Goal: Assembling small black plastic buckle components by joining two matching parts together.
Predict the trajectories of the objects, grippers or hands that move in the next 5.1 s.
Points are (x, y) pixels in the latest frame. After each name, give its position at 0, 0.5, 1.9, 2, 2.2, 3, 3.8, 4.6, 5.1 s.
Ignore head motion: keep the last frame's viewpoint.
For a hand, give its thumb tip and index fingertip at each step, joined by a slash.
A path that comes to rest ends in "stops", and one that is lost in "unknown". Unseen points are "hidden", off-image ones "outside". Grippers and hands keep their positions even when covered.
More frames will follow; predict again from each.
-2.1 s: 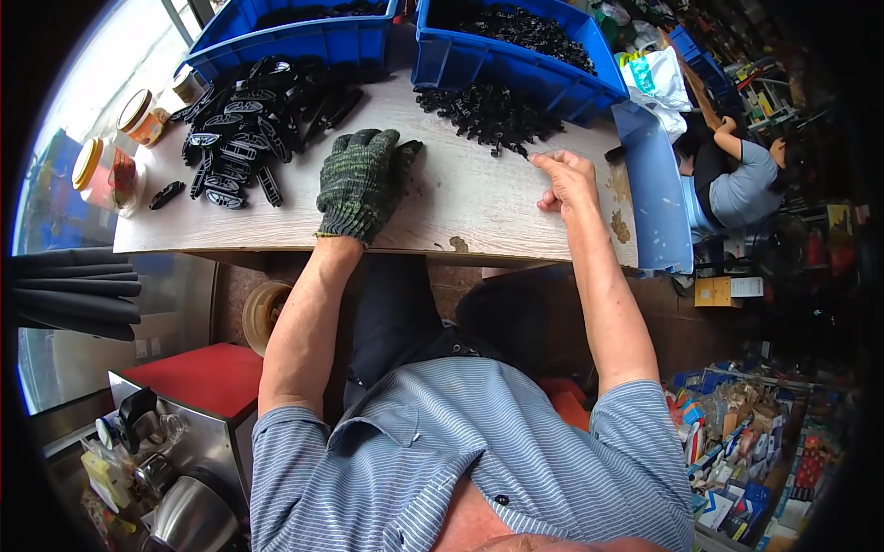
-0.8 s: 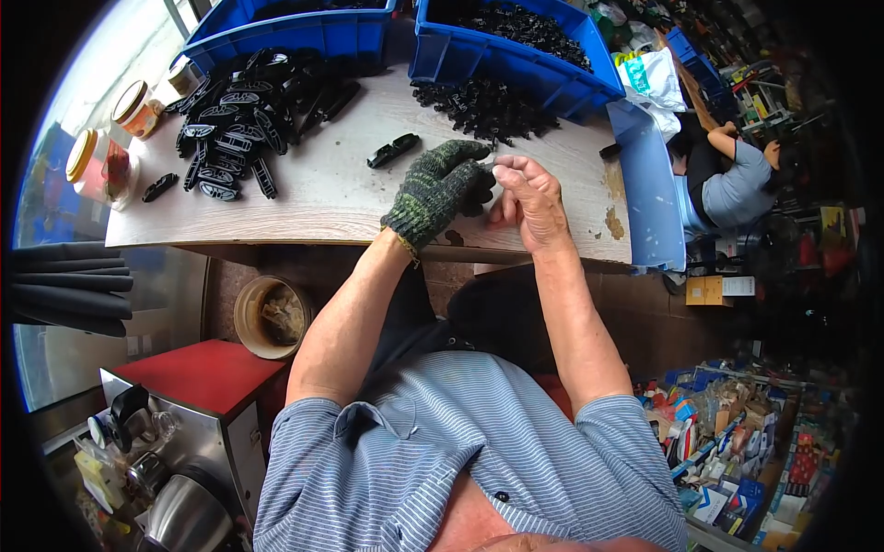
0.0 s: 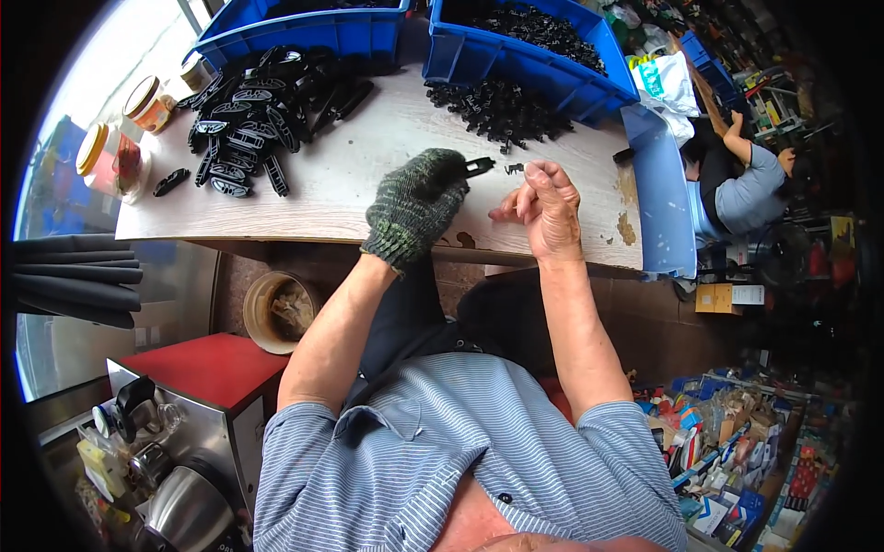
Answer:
black oval buckle housing: (470, 170) (498, 184) (518, 173) (520, 170) (563, 159) (601, 152) stops
black oval buckle housing: (276, 175) (276, 175) hidden hidden (318, 166) (379, 157) (373, 163) (373, 163) (402, 158)
small black plastic clip: hidden hidden hidden hidden hidden (527, 146) (509, 164) (494, 174) (500, 173)
left hand: (459, 180)/(459, 160) (507, 192)/(505, 178) (309, 182)/(299, 162) (298, 186)/(290, 167) (320, 197)/(323, 179) (369, 167)/(363, 153) (483, 176)/(485, 138) (490, 177)/(491, 169) (395, 173)/(389, 153)
right hand: (529, 169)/(526, 169) (520, 180)/(518, 176) (543, 169)/(543, 197) (546, 168)/(543, 196) (586, 159)/(580, 193) (534, 144)/(538, 150) (521, 163)/(521, 175) (503, 176)/(503, 172) (516, 170)/(512, 170)

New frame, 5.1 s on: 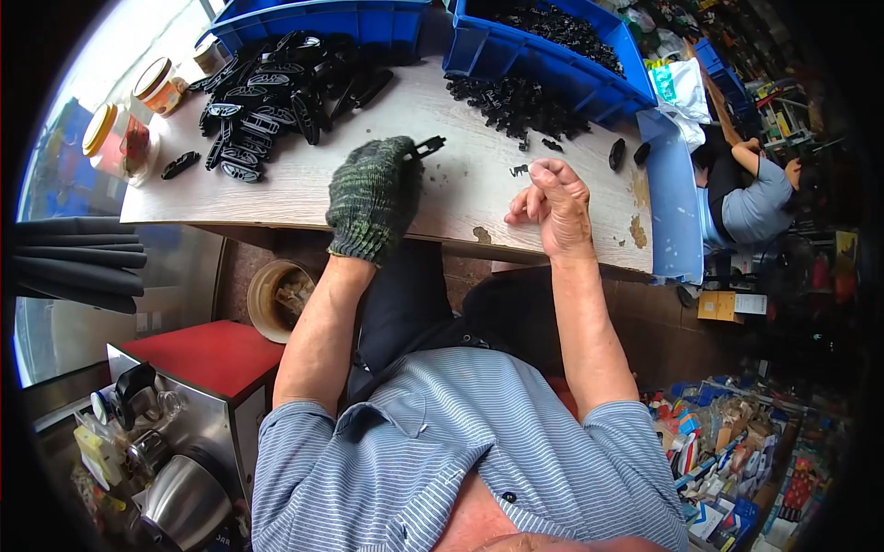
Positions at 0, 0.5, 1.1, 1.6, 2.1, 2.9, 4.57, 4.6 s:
black oval buckle housing: (421, 149) (503, 176) (506, 182) (508, 180) (507, 178) (519, 185) hidden hidden
left hand: (414, 163)/(408, 143) (490, 186)/(490, 168) (527, 189)/(521, 179) (506, 170)/(505, 175) (510, 187)/(511, 171) (515, 173)/(514, 177) (503, 180)/(504, 163) (503, 180)/(504, 163)
right hand: (536, 167)/(531, 167) (552, 170)/(544, 161) (533, 175)/(532, 169) (527, 166)/(522, 166) (531, 176)/(531, 171) (530, 174)/(529, 171) (601, 140)/(596, 144) (600, 137)/(594, 141)

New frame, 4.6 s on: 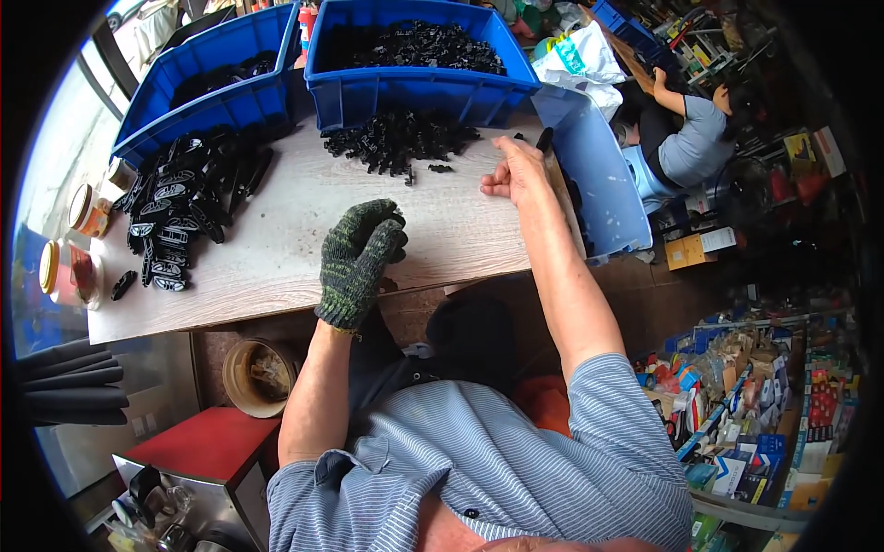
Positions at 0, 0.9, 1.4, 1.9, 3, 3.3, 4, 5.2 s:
black oval buckle housing: (258, 171) (258, 171) (258, 171) (258, 171) (303, 201) (299, 200) (289, 199) (417, 218)
small black plastic clip: (441, 168) (436, 168) (438, 171) (418, 205) (414, 205) (415, 205) (417, 204) (427, 214)
left hand: (392, 225)/(392, 205) (393, 221)/(394, 205) (395, 219)/(394, 203) (422, 197)/(422, 204) (304, 191)/(292, 189) (302, 205)/(305, 182) (282, 196)/(276, 185) (432, 226)/(428, 212)
right hand: (495, 138)/(493, 143) (447, 162)/(452, 159) (444, 173)/(451, 176) (427, 200)/(426, 198) (432, 201)/(435, 200) (432, 200)/(433, 199) (433, 201)/(433, 200) (435, 212)/(436, 206)

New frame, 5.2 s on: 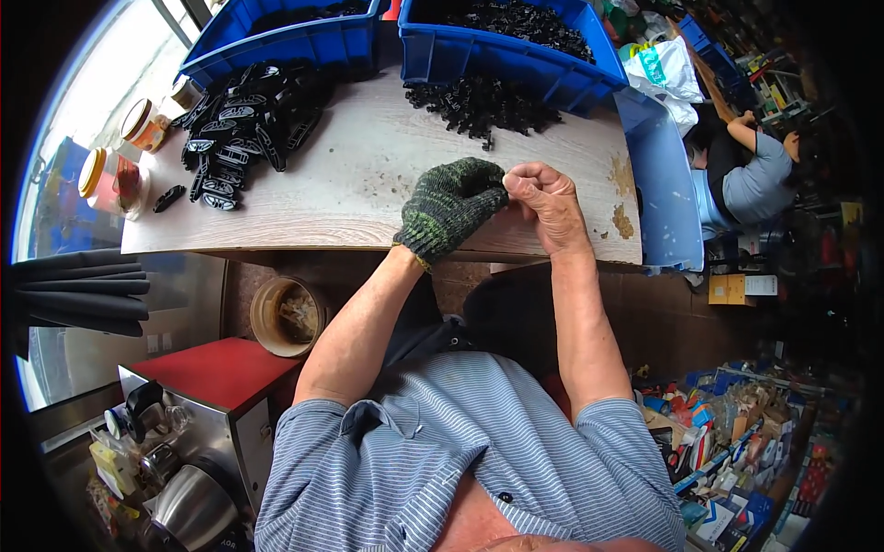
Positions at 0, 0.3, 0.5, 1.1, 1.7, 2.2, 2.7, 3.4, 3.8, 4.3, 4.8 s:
black oval buckle housing: (490, 182) (490, 188) (488, 185) (490, 188) (628, 179) hidden hidden hidden hidden hidden hidden
black oval buckle housing: hidden hidden hidden hidden hidden hidden hidden (342, 109) (383, 114) stops
small black plastic clip: hidden hidden hidden hidden hidden (485, 153) (489, 166) (496, 180) (499, 177) stops
left hand: (502, 195)/(499, 181) (497, 177)/(497, 176) (492, 172)/(492, 174) (492, 177)/(488, 170) (490, 147)/(499, 135) (481, 158)/(479, 146) (486, 171)/(484, 160) (330, 131)/(333, 114) (334, 135)/(340, 114) (335, 125)/(330, 116) (348, 129)/(347, 122)
right hand: (508, 181)/(509, 176) (507, 179)/(506, 174) (505, 172)/(503, 174) (502, 169)/(515, 195) (650, 176)/(643, 190) (525, 166)/(526, 164) (491, 170)/(492, 166) (506, 170)/(508, 172) (510, 169)/(512, 171) stops

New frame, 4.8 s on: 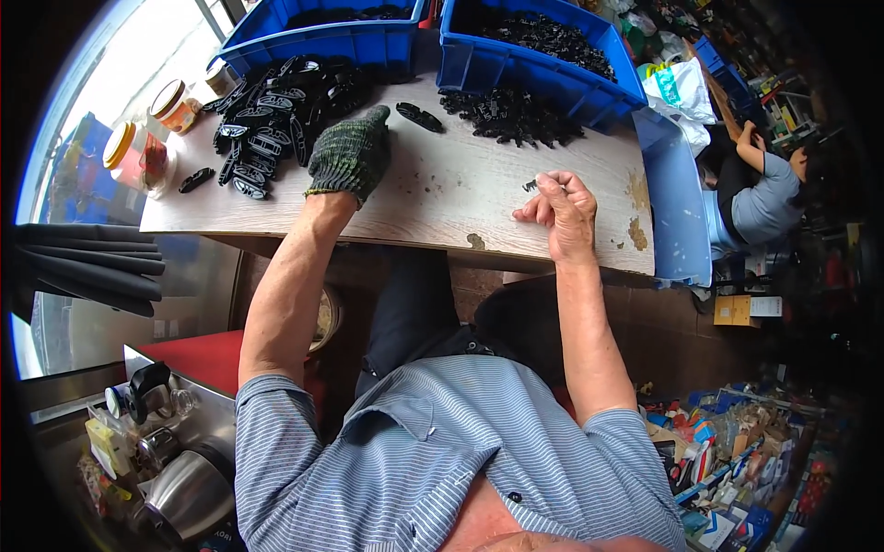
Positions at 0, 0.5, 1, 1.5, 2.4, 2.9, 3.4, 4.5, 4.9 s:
black oval buckle housing: (381, 135) (417, 182) (465, 172) (504, 190) (500, 195) (506, 191) (509, 200) (607, 174) hidden
black oval buckle housing: (420, 117) (420, 117) (420, 117) (420, 117) (420, 117) (420, 117) (420, 117) (427, 118) (428, 142)
left hand: (384, 128)/(382, 122) (407, 173)/(412, 160) (452, 186)/(451, 168) (507, 201)/(507, 187) (503, 191)/(500, 187) (503, 203)/(505, 187) (509, 187)/(504, 188) (422, 123)/(425, 107) (420, 150)/(420, 139)
right hand: (542, 178)/(543, 180) (541, 176)/(543, 179) (545, 173)/(544, 175) (528, 180)/(526, 179) (518, 183)/(518, 183) (526, 186)/(530, 181) (521, 185)/(522, 179) (624, 176)/(614, 201) (586, 160)/(588, 167)

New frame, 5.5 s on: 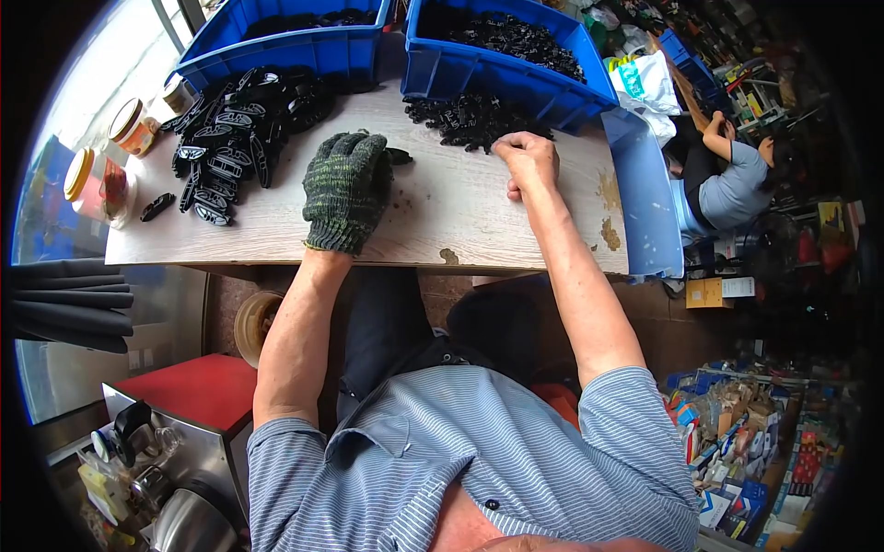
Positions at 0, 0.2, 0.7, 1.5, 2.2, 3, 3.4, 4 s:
black oval buckle housing: (392, 156) (395, 155) (382, 155) (389, 150) (465, 201) (469, 200) (517, 176) hidden
small black plastic clip: (489, 148) (499, 149) (496, 183) (484, 184) (478, 199) hidden hidden hidden
left hand: (381, 159)/(381, 140) (385, 158)/(387, 142) (493, 173)/(492, 175) (387, 157)/(378, 154) (468, 208)/(468, 191) (462, 192)/(461, 191) (289, 159)/(268, 136) (343, 178)/(352, 159)
right hand: (498, 145)/(499, 146) (504, 147)/(505, 150) (496, 180)/(493, 181) (500, 182)/(499, 182) (481, 188)/(481, 186) (476, 190)/(491, 215) (543, 173)/(539, 197) (555, 158)/(558, 165)

